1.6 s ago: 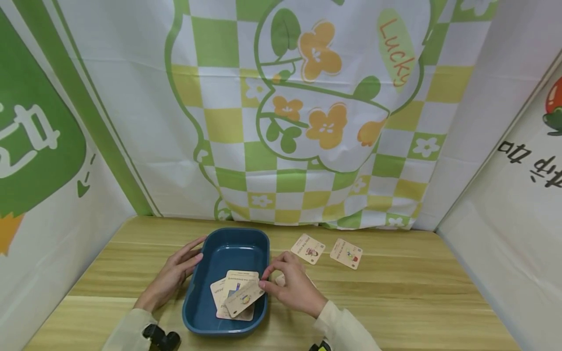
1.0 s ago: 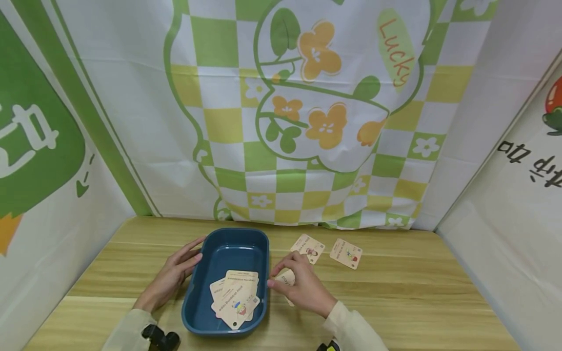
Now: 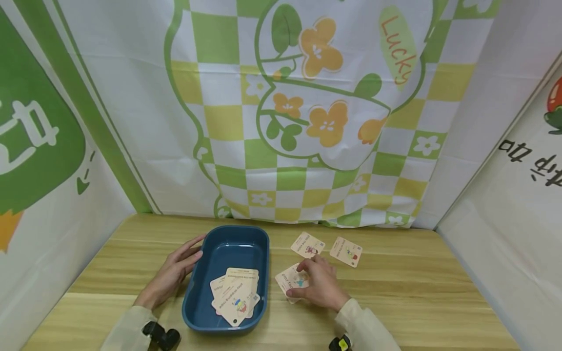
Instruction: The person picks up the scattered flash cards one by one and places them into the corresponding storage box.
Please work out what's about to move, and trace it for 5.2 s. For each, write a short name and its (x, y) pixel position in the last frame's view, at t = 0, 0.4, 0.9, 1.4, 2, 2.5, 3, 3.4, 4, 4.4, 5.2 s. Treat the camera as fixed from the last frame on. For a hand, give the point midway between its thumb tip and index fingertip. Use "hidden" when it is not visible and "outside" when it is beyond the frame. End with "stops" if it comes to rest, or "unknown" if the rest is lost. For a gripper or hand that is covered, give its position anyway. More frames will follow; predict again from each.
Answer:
right hand: (285, 280) (287, 282) (288, 282) (290, 285) (291, 285) (291, 284) (292, 284) (293, 286) (296, 280) (297, 280) (301, 278)

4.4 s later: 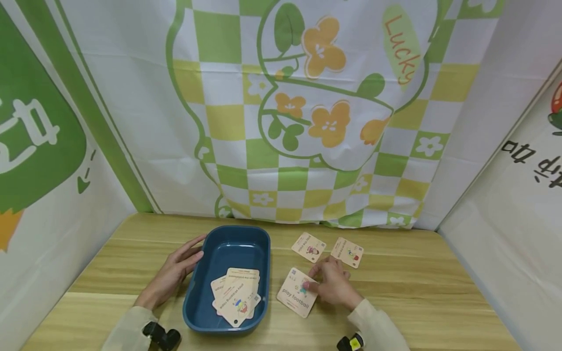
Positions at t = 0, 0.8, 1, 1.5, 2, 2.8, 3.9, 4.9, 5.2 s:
beige "play football" flash card: (298, 292) (301, 289) (301, 285) (298, 277) (288, 270) (268, 270) (245, 298) (236, 305) (236, 305)
right hand: (299, 280) (302, 279) (302, 275) (300, 266) (292, 262) (271, 260) (255, 277) (283, 271) (296, 267)

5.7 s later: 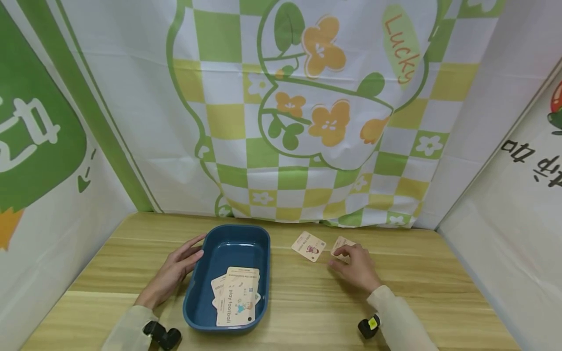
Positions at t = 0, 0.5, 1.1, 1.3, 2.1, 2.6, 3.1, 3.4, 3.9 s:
beige flash card with red and green cartoon: (346, 250) (346, 250) (347, 250) (347, 250) (347, 251) (348, 256) (348, 260) (348, 262) (343, 269)
right hand: (322, 257) (337, 251) (340, 251) (341, 250) (343, 255) (343, 260) stops

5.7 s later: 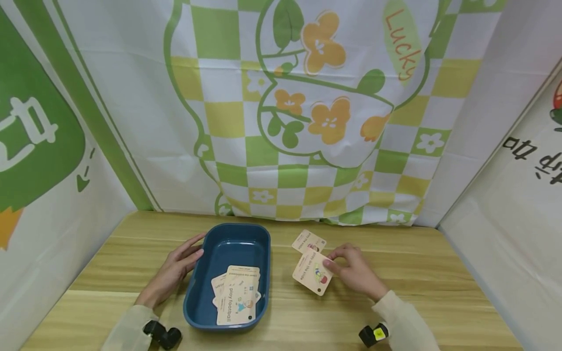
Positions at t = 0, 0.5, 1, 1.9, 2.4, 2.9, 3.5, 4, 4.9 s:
beige flash card with red and green cartoon: (313, 272) (296, 270) (280, 272) (260, 282) (255, 287) (253, 289) (250, 292) (241, 292) (241, 292)
right hand: (316, 261) (301, 260) (285, 262) (261, 266) (256, 272) (257, 272) (255, 272) (262, 269) (291, 257)

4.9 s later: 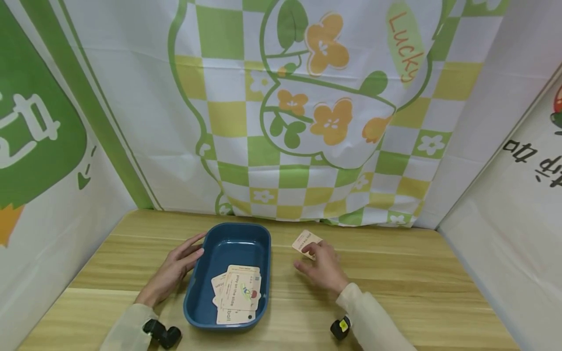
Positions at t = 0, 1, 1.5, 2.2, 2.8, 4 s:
beige flash card with pink cartoon: (307, 243) (308, 244) (309, 244) (310, 244) (310, 250) (312, 266)
right hand: (291, 257) (304, 248) (306, 246) (308, 252) (309, 257) (318, 261)

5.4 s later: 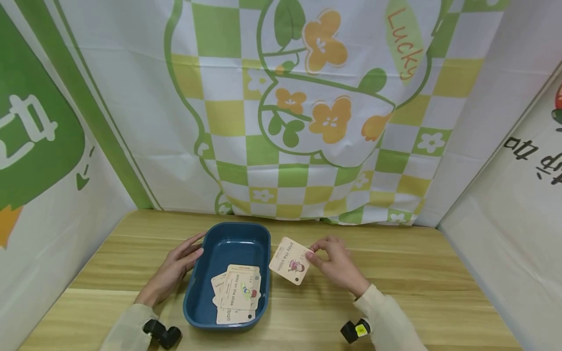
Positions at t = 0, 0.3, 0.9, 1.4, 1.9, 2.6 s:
beige flash card with pink cartoon: (292, 260) (280, 261) (259, 266) (252, 275) (251, 281) (241, 289)
right hand: (300, 254) (289, 254) (269, 257) (259, 266) (259, 267) unknown

